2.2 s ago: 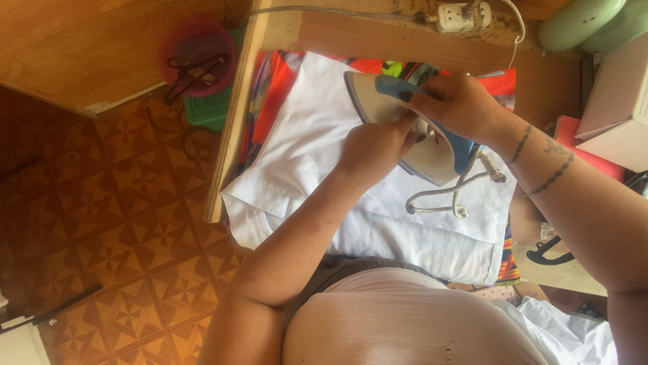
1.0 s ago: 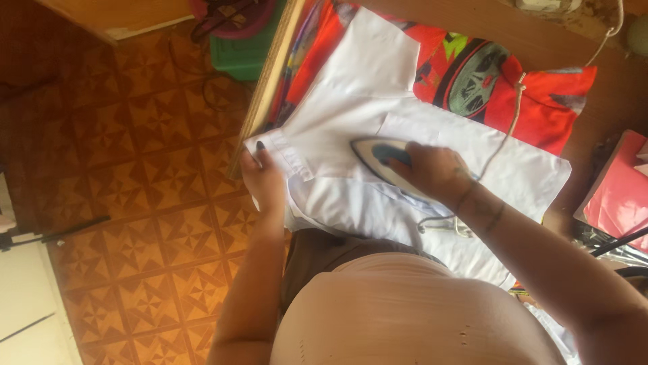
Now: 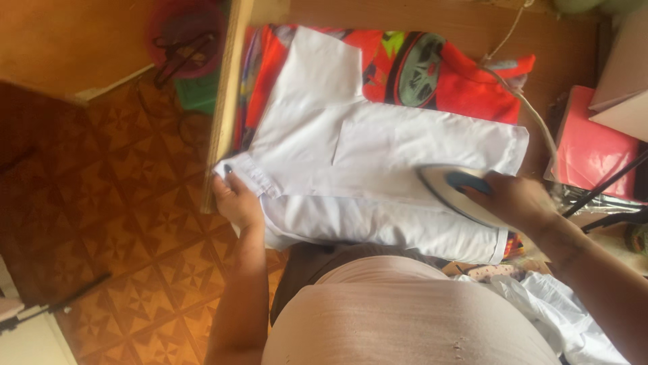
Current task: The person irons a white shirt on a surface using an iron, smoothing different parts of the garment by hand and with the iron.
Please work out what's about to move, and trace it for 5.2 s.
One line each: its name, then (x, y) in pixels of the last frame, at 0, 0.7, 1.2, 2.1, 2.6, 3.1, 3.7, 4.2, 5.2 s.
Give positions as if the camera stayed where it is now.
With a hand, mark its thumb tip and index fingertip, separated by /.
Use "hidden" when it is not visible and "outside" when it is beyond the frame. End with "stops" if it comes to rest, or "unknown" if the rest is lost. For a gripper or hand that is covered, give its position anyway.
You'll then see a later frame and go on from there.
blue and white clothes iron: (474, 195) (476, 162) (512, 166) (442, 125) (516, 176) (339, 183) (310, 186) (299, 134) (407, 197)
white short-sleeved collared shirt: (375, 167) (379, 167) (369, 170) (369, 170) (369, 170) (361, 173) (361, 184) (358, 189) (361, 175)
left hand: (230, 175)/(223, 170) (276, 171)/(249, 163) (356, 156)/(340, 123) (348, 148)/(328, 117) (293, 174)/(284, 162) (240, 183)/(237, 197) (237, 190)/(232, 187) (232, 189)/(238, 190) (235, 182)/(243, 192)
right hand: (461, 189)/(482, 188) (463, 151)/(486, 151) (500, 149)/(519, 148) (428, 119)/(442, 114) (500, 156)/(527, 160) (331, 187)/(346, 169) (294, 189)/(311, 171) (284, 131)/(313, 116) (397, 205)/(410, 180)

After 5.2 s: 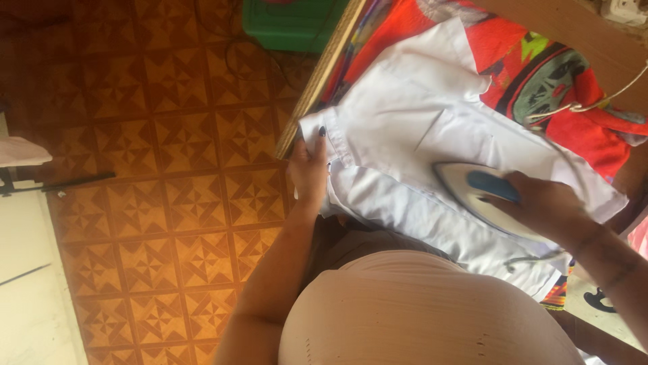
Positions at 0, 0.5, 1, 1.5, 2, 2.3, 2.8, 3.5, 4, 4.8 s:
blue and white clothes iron: (494, 199) (435, 194) (453, 189) (425, 137) (390, 109) (405, 136) (391, 156) (469, 130) outside outside
white short-sleeved collared shirt: (440, 162) (432, 170) (436, 163) (421, 163) (425, 169) (428, 164) (438, 168) (433, 191) (440, 177) (432, 167)
left hand: (323, 134)/(323, 146) (313, 139)/(312, 133) (313, 137)/(315, 137) (307, 137)/(310, 139) (308, 136)/(306, 133) (309, 138)/(304, 135) (312, 139)/(307, 132) (308, 143)/(305, 139) (284, 138)/(273, 127) (412, 75)/(403, 66)
right hand: (483, 204)/(500, 183) (420, 195)/(437, 182) (432, 188)/(455, 178) (413, 132)/(433, 122) (380, 109)/(400, 95) (392, 132)/(418, 121) (370, 148)/(393, 134) (476, 147)/(491, 126) outside (524, 180)/(567, 164)

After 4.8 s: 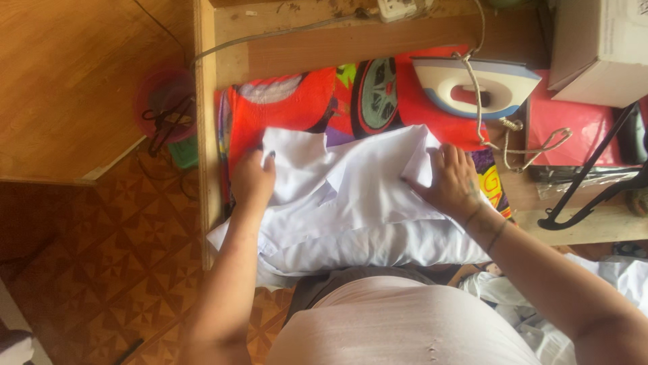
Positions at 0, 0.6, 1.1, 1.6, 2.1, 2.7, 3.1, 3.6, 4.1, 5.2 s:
white short-sleeved collared shirt: (349, 203) (363, 189) (355, 188) (325, 226) (359, 206) (228, 307) (246, 344) (403, 357) (430, 362) outside
left hand: (273, 154)/(264, 151) (263, 119)/(248, 115) (238, 232)/(224, 216) (252, 182)/(250, 171) (265, 282)/(272, 276) (280, 310)/(278, 299) (137, 332)/(147, 326) (236, 339)/(253, 336) (222, 274)/(238, 258) (151, 338)/(162, 304)
right hand: (409, 182)/(432, 153) (549, 132)/(545, 133) (499, 168)/(511, 172) (271, 317)/(247, 284) (299, 258)/(278, 221) outside/(111, 348) outside/(267, 306) (567, 318)/(533, 280) outside/(624, 340) (538, 361)/(535, 344)

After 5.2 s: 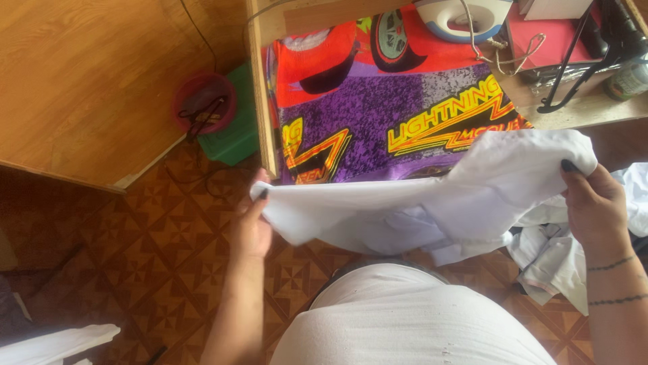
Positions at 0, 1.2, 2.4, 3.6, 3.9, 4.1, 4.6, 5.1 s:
blue and white clothes iron: (464, 17) (464, 17) (464, 17) (464, 17) (464, 17) (464, 17) outside outside
white short-sleeved collared shirt: (435, 208) (442, 143) (395, 127) (393, 132) (390, 130) (407, 123) (401, 138) (396, 135)
left hand: (265, 196)/(267, 180) (289, 150)/(292, 139) (292, 90)/(282, 77) (283, 140)/(282, 143) (316, 118)/(294, 96) (397, 81)/(396, 73) (405, 74)/(392, 75) (405, 75)/(402, 78)
right hand: (567, 169)/(562, 160) (572, 42)/(560, 22) (468, 50)/(471, 44) (493, 146)/(493, 148) (505, 118)/(508, 119) (461, 93)/(463, 93) (453, 77)/(450, 68) (463, 28)/(471, 19)

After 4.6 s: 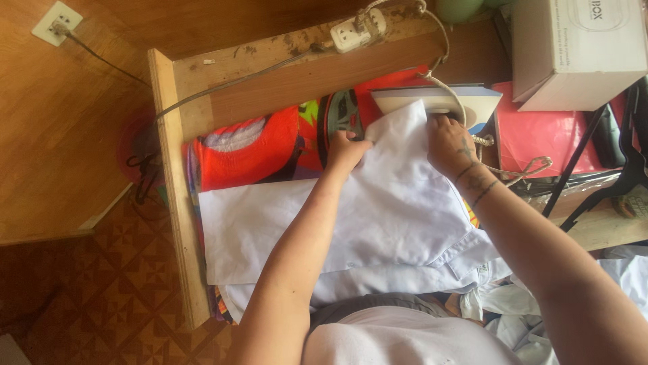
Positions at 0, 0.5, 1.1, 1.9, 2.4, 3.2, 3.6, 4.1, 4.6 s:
blue and white clothes iron: (446, 104) (429, 73) (435, 164) (388, 135) (386, 129) (347, 124) (370, 112) (401, 118) (398, 136)
white short-sleeved collared shirt: (364, 225) (357, 220) (361, 221) (352, 211) (345, 194) (346, 198) (348, 193) (344, 193) (345, 202)
left hand: (369, 140)/(355, 135) (369, 142)/(368, 137) (362, 137)/(355, 127) (353, 168)/(341, 166) (344, 166)/(334, 169) (340, 167)/(330, 172) (339, 168)/(328, 171) stops
right hand: (433, 141)/(431, 127) (446, 80)/(458, 68) (436, 163)/(457, 150) (394, 142)/(420, 128) (399, 141)/(419, 125) (350, 138)/(373, 122) (377, 125)/(399, 107) (404, 125)/(432, 106) (399, 142)/(424, 131)

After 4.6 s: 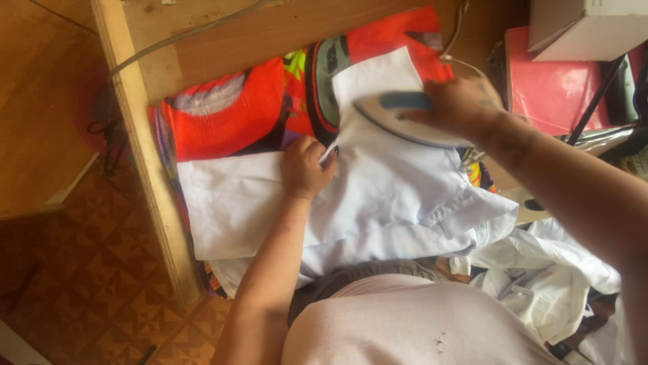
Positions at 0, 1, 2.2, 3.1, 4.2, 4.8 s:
blue and white clothes iron: (415, 117) (440, 157) (371, 192) (436, 211) (314, 157) (410, 164)
white short-sleeved collared shirt: (349, 193) (339, 191) (314, 191) stops
left hand: (333, 150)/(324, 152) (254, 161)/(234, 157) (277, 201)/(243, 179) (287, 207)/(254, 184) (290, 209)/(248, 193) (287, 216)/(248, 197)
right hand: (405, 119)/(433, 106) (440, 164)/(465, 146) (359, 208)/(382, 189) (449, 240)/(439, 214) (294, 164)/(319, 142) (418, 182)/(430, 156)

